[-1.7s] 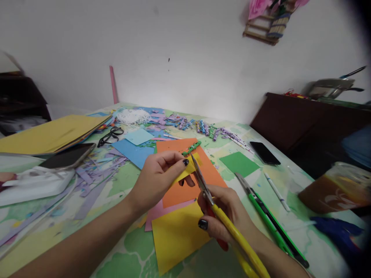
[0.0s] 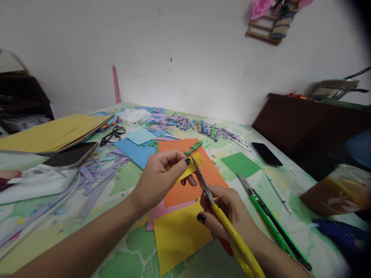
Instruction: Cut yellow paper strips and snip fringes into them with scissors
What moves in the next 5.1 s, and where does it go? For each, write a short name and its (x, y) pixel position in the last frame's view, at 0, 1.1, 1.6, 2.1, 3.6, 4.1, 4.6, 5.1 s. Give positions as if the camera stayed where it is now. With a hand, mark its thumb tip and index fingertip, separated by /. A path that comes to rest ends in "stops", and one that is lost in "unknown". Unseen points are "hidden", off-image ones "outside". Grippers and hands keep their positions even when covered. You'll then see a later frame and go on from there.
right hand: (197, 217)/(211, 216) (197, 220)/(211, 215) (198, 226)/(211, 216) (197, 220)/(211, 215) (193, 221)/(210, 214) (195, 219)/(209, 214) (194, 220)/(210, 214) (200, 226)/(210, 215)

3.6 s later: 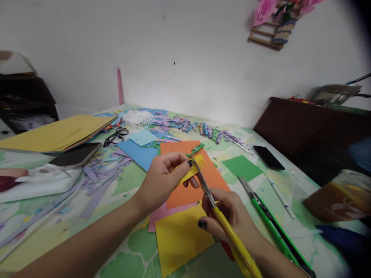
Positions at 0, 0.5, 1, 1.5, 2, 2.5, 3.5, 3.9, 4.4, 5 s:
right hand: (196, 223)/(212, 217) (197, 221)/(211, 217) (196, 222)/(212, 217) (202, 228)/(212, 218) (199, 224)/(212, 219) (198, 226)/(213, 219) (197, 223)/(211, 217) (198, 220)/(212, 216) (197, 220)/(213, 216) (204, 226)/(213, 217)

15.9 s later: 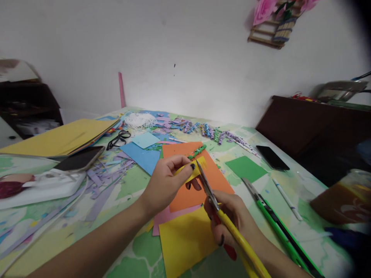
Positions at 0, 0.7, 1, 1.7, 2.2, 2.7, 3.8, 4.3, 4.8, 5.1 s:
yellow-handled scissors: (224, 218) (222, 218) (222, 217) (223, 217) (223, 218) (218, 212) stops
left hand: (197, 165)/(200, 176) (197, 164)/(200, 174) (197, 164)/(200, 175) (196, 164)/(198, 175) (196, 164)/(197, 176) (194, 164)/(196, 174) (194, 163)/(195, 171) stops
right hand: (201, 239)/(216, 220) (198, 234)/(218, 222) (198, 236)/(218, 222) (201, 241)/(217, 222) (201, 240)/(215, 222) (201, 237)/(214, 219) (198, 230)/(214, 217) stops

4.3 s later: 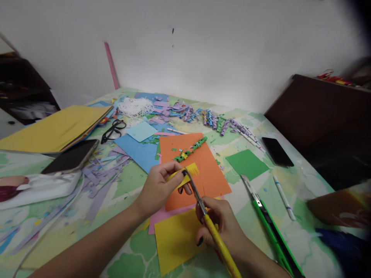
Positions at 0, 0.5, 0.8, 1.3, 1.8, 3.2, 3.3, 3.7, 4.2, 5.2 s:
right hand: (185, 244)/(203, 224) (186, 243)/(204, 223) (186, 246)/(205, 223) (193, 245)/(205, 224) (209, 253)/(205, 227) (189, 240)/(204, 224) (188, 240)/(204, 223) (191, 242)/(203, 223) (193, 246)/(204, 224) (189, 239)/(204, 224)

